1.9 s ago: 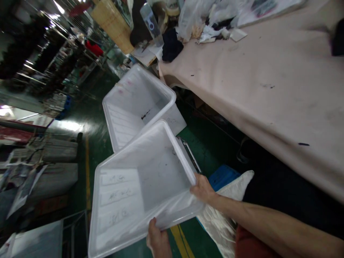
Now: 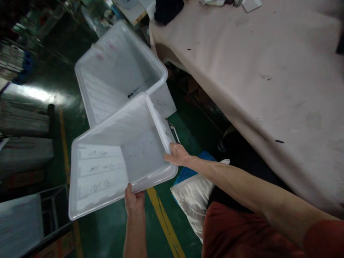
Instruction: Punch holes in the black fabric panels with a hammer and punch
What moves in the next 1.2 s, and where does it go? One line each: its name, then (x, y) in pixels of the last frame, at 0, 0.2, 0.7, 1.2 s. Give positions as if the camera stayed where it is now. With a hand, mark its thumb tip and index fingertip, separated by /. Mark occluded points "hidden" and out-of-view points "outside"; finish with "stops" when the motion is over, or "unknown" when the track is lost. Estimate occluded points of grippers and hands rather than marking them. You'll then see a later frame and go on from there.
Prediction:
white plastic bin with handwritten characters: (124, 158) (128, 157) (133, 154) (137, 145)
right hand: (165, 154)/(170, 150) (173, 150)/(176, 149) (211, 198)/(207, 184) (220, 203)/(215, 187)

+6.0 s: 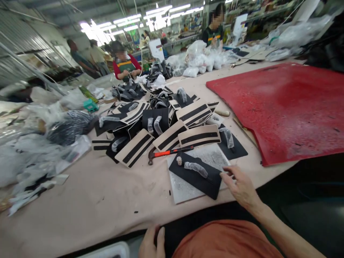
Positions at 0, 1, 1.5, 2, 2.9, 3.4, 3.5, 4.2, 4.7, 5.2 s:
small punch wrapped in white tape: (179, 161) (179, 159) (161, 159) (156, 170) (168, 157) (170, 159) (171, 160) (172, 161) stops
black fabric panel with wrapped handle and striped beige back: (196, 174) (190, 185) (188, 183) (183, 182) (186, 186) stops
left hand: (162, 225)/(162, 224) (182, 161)/(183, 159) (165, 157)/(165, 158) (158, 168)/(156, 167) (172, 157)/(172, 156) (173, 160)/(173, 158) (174, 161)/(173, 159) (174, 162)/(175, 160) (176, 165)/(178, 162) (176, 164)/(178, 161)
right hand: (224, 174)/(223, 170) (184, 178)/(188, 186) (185, 183)/(188, 188) (189, 178)/(188, 177) (181, 179)/(182, 171) (182, 186)/(181, 180) (181, 186)/(182, 183) (180, 187)/(181, 182) (179, 146)/(178, 147) (170, 151)/(172, 149)

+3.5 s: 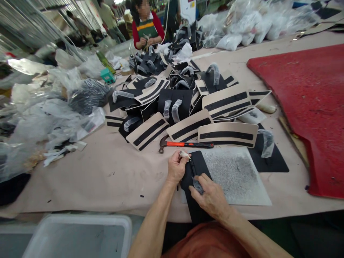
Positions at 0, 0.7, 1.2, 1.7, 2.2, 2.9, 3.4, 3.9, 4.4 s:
claw hammer with orange and black handle: (183, 144) (183, 144) (183, 143) (183, 139) (223, 165) (272, 137) (236, 165) (245, 174) (245, 174)
small punch wrapped in white tape: (184, 155) (186, 156) (188, 159) (188, 158) (190, 159) (190, 159) (190, 159) (187, 158) (178, 172)
left hand: (187, 156)/(187, 154) (188, 158)/(189, 156) (190, 161)/(193, 158) (190, 160)/(193, 157) (191, 160)/(194, 160) (191, 160)/(195, 158) (191, 161)/(195, 159) (184, 155)/(186, 155) (183, 172)/(181, 171)
right hand: (192, 186)/(193, 182) (191, 187)/(192, 181) (197, 141)/(195, 141) (185, 144)/(188, 142) (225, 169)/(233, 175) (247, 155)/(244, 161) (232, 165)/(238, 172) (201, 175)/(194, 163) (201, 174)/(195, 163)

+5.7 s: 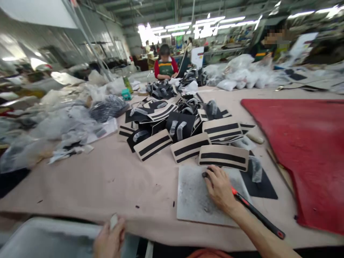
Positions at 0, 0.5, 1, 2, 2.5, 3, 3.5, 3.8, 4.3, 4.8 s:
claw hammer with orange and black handle: (240, 198) (243, 191) (252, 195) (246, 186) stops
small punch wrapped in white tape: (114, 221) (204, 149) (196, 216) (177, 158) (176, 174) (163, 176) (175, 172) (178, 172) stops
black fabric panel with wrapped handle and striped beige back: (224, 158) (227, 156) (202, 182) (194, 201) (193, 204) stops
left hand: (137, 201)/(134, 207) (205, 149)/(203, 151) (190, 211)/(199, 203) (182, 162)/(183, 160) (181, 173)/(183, 170) (168, 169)/(167, 171) (180, 172)/(177, 168) (182, 174)/(179, 169) (183, 175)/(180, 171) (183, 176)/(181, 171)
right hand: (209, 177)/(206, 172) (229, 182)/(230, 183) (231, 180)/(231, 175) (189, 193)/(188, 182) (187, 196)/(186, 183) (185, 198)/(183, 185) (186, 197)/(187, 187) (186, 198)/(187, 187) stops

